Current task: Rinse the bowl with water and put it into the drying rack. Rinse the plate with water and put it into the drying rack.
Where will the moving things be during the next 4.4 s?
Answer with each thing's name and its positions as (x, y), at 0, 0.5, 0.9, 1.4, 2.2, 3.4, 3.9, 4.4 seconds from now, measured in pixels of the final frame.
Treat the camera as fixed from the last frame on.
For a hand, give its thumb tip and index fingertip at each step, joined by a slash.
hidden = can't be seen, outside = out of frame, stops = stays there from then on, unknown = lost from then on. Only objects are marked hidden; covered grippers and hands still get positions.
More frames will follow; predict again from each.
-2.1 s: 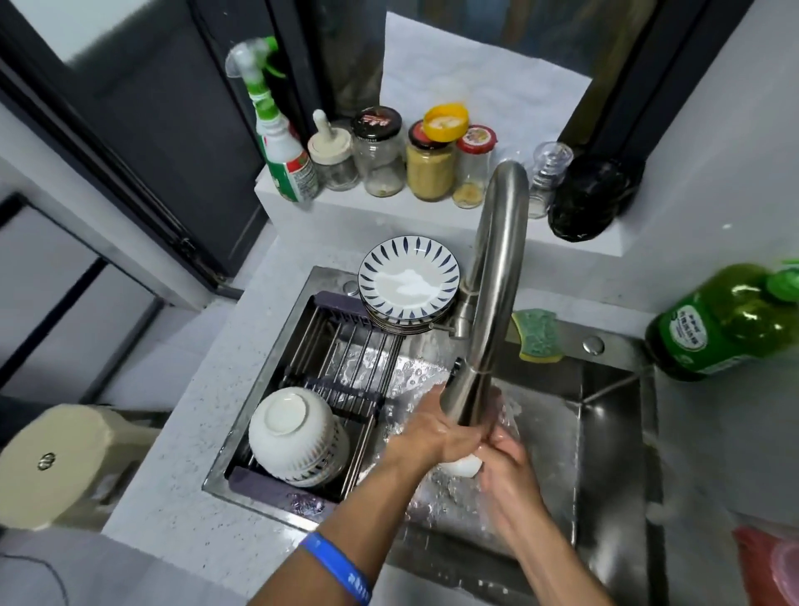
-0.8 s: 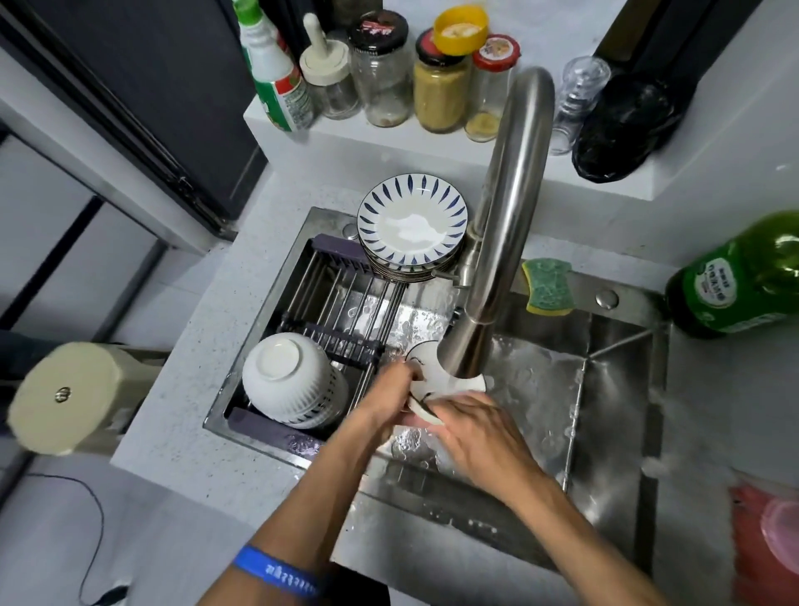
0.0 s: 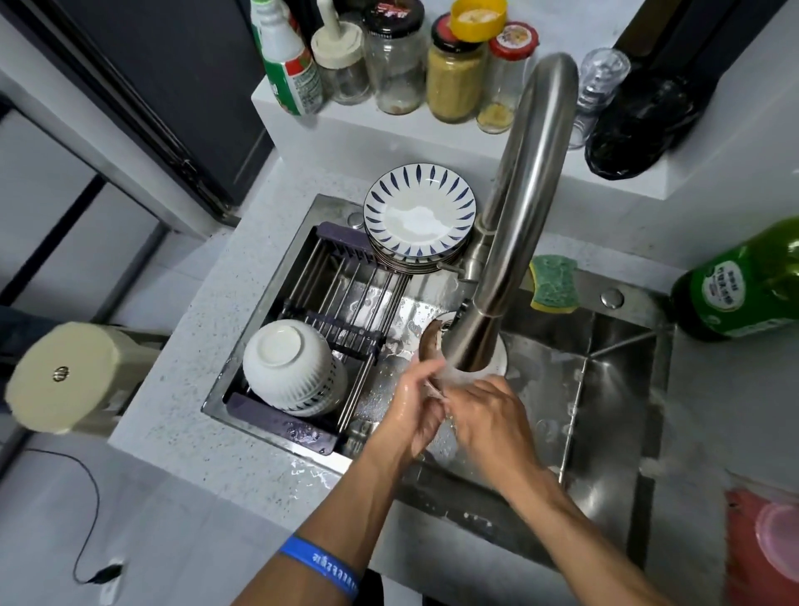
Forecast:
small white bowl: (459, 356) (363, 320) (287, 346) (275, 350) stops
white plate with blue petal rim: (419, 210) (419, 210) (419, 210) (419, 210) (406, 219) (468, 412) (469, 419) (489, 397)
left hand: (452, 357)/(462, 347) (405, 348)/(351, 288) (325, 372)/(279, 311) (330, 301)/(289, 268) (367, 215)/(367, 204) (435, 415)/(433, 388) (425, 415)/(429, 404) (439, 389)/(439, 378)
right hand: (456, 409)/(440, 392) (431, 365)/(411, 350) (435, 380)/(419, 379) (402, 356)/(400, 351) (392, 268)/(400, 256) (476, 449)/(473, 436) (502, 431)/(513, 428) (525, 415)/(533, 399)

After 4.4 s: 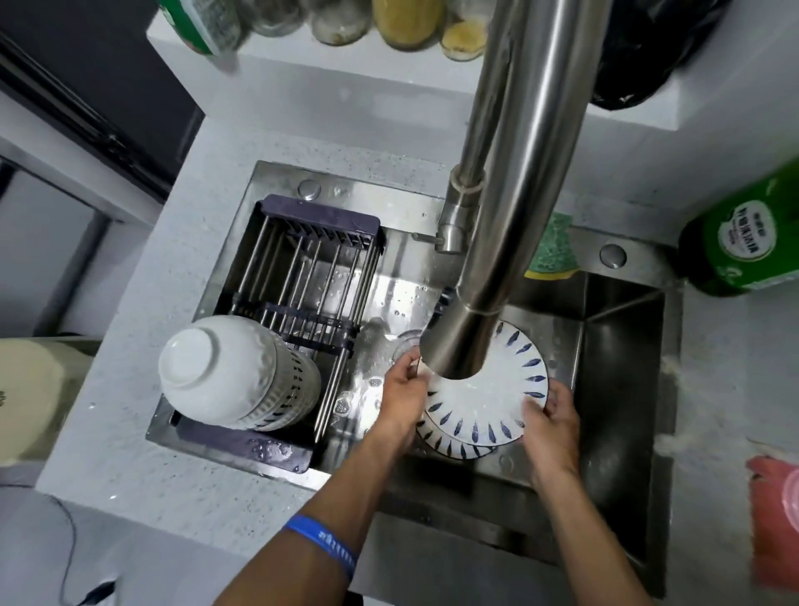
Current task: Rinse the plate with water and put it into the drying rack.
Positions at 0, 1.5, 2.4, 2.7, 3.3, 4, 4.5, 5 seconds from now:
white plate with blue petal rim: (483, 382) (258, 267) (248, 266) (248, 266) hidden hidden hidden hidden
white plate with blue petal rim: (457, 442) (460, 404) (443, 375) (425, 358) (255, 254) (253, 269) (253, 269) hidden
white plate with blue petal rim: hidden hidden hidden (441, 438) (458, 400) (460, 399) (423, 371) (269, 251)
left hand: (427, 380)/(425, 367) (221, 262)/(216, 248) (404, 385)/(400, 375) (369, 355)/(382, 336) (223, 230)/(227, 229) (266, 232)/(264, 212) (380, 401)/(368, 382) (203, 237)/(220, 231)
right hand: (526, 402)/(533, 382) (501, 419)/(501, 409) (475, 386)/(480, 363) (449, 384)/(438, 365) (494, 427)/(516, 415) (494, 432)/(504, 430) (454, 426)/(473, 404) (483, 422)/(492, 414)

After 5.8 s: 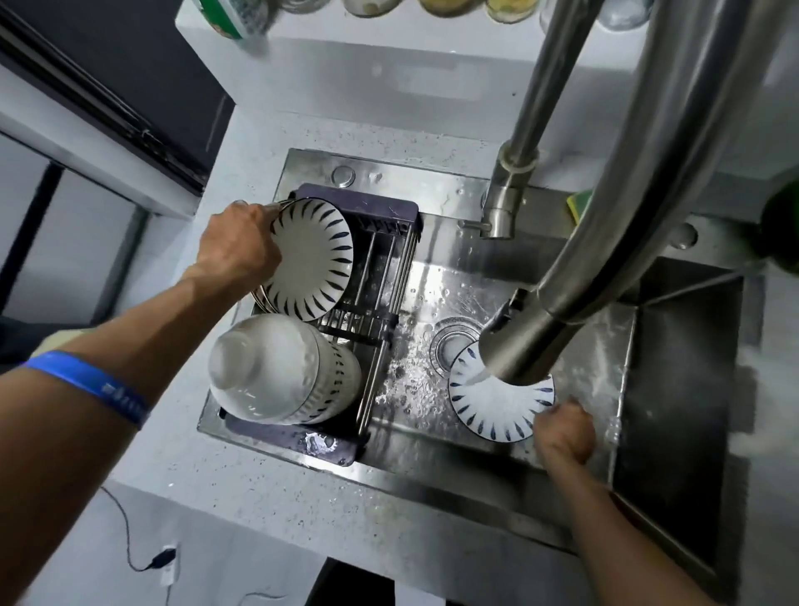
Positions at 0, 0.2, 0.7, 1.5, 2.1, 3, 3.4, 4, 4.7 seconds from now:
white plate with blue petal rim: (501, 391) (502, 391) (503, 391) (464, 356) (317, 249) (309, 264) (300, 265) (300, 265) hidden
white plate with blue petal rim: hidden hidden hidden (494, 428) (494, 428) (501, 388) (480, 388) (468, 360) (310, 238)
left hand: (249, 236)/(275, 201) (243, 243)/(270, 202) (281, 218)/(278, 171) (414, 356)/(423, 319) (268, 229)/(277, 196) (266, 228)/(272, 204) (426, 387)/(416, 368) (429, 352)/(426, 342) (255, 213)/(274, 218)
right hand: (555, 416)/(562, 413) (544, 421)/(560, 415) (543, 423)/(543, 407) (499, 363)/(477, 361) (542, 424)/(560, 423) (535, 418)/(538, 400) (525, 407)/(533, 392) (510, 362)/(501, 359) (525, 397)/(519, 403)

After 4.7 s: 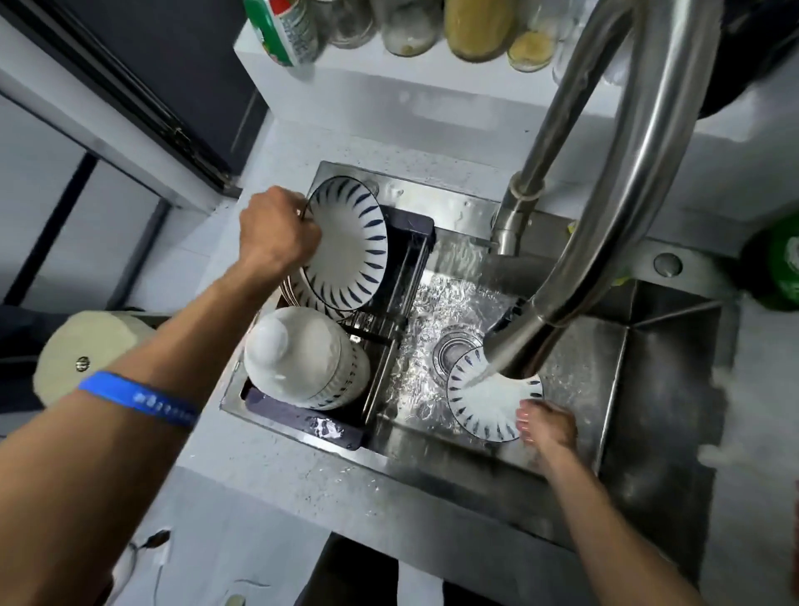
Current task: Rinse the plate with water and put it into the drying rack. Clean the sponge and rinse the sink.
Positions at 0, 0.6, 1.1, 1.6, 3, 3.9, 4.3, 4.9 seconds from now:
white plate with blue petal rim: (343, 244) (337, 267) (337, 267) (334, 269) hidden hidden hidden hidden
white plate with blue petal rim: (494, 394) (493, 388) (495, 391) (487, 382) (350, 267) (336, 268) (336, 268) hidden
white plate with blue petal rim: hidden hidden hidden (492, 439) (493, 393) (469, 357) (429, 336) (356, 274)
left hand: (297, 219)/(312, 224) (311, 234)/(307, 228) (305, 229)/(305, 215) (451, 396)/(454, 385) (315, 231)/(325, 220) (436, 385)/(414, 352) (394, 342)/(390, 334) (323, 259)/(327, 233)
right hand: (520, 401)/(514, 406) (518, 423)/(526, 435) (524, 427)/(534, 422) (543, 413)/(552, 394) (514, 429)/(515, 432) (490, 410)/(492, 406) (469, 396)/(461, 393) (586, 302)/(609, 273)

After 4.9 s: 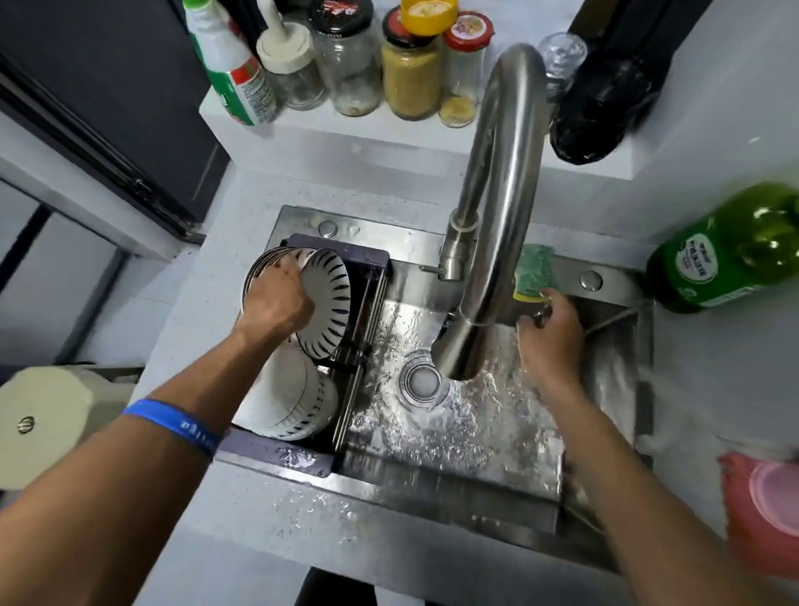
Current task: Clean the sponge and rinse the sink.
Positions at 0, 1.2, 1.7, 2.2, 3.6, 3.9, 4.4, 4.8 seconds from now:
green and yellow sponge: (533, 274) (415, 396) hidden hidden (435, 390) (432, 381) (428, 367) (425, 375)
left hand: (287, 292)/(290, 269) (401, 352)/(410, 348) (438, 361)/(460, 372) (435, 355)/(437, 336) (438, 330)/(448, 341) (412, 327)/(438, 344) (393, 349)/(429, 346) (401, 353)/(433, 355)
right hand: (523, 316)/(539, 289) (433, 361)/(412, 371) (432, 364)/(422, 368) unknown

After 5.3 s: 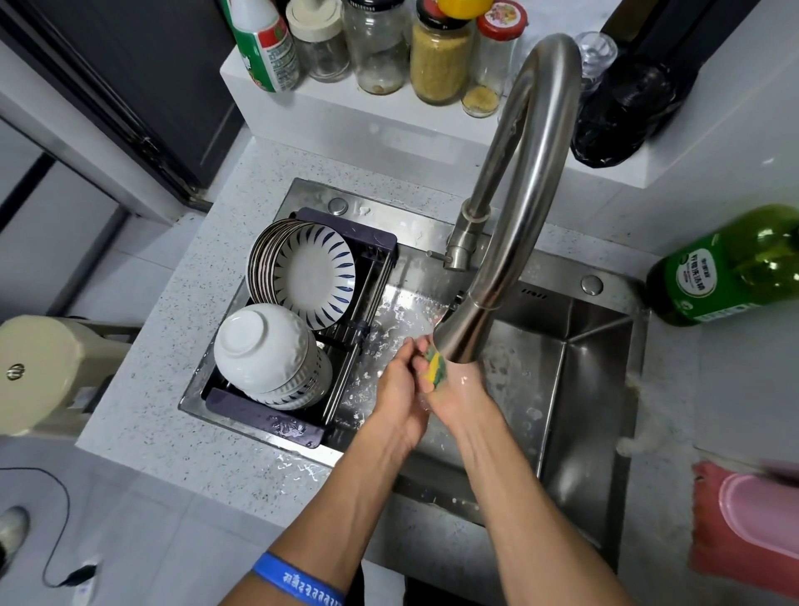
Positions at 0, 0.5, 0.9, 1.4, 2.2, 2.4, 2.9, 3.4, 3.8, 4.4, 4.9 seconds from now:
green and yellow sponge: (434, 366) (446, 373) (422, 368) (427, 365) (429, 349) (430, 357) (433, 375) (444, 389) (504, 375) (578, 358) (625, 346)
left hand: (418, 343)/(440, 348) (444, 312)/(440, 305) (412, 314)/(433, 324) (389, 331)/(436, 324) (414, 327)/(438, 330) (420, 339)/(445, 344) (418, 329)/(440, 327) (430, 324)/(446, 337) (443, 328)/(470, 339) (427, 362)/(445, 361) (454, 362)/(475, 370)
right hand: (422, 340)/(426, 342) (436, 357)/(419, 342) (414, 341)/(419, 338) (417, 327)/(418, 324) (415, 330)/(424, 326) (412, 349)/(440, 338) (428, 360)/(424, 347) (433, 337)/(439, 329) (446, 325)/(451, 328) (509, 269)/(514, 235) (639, 368)/(612, 328)

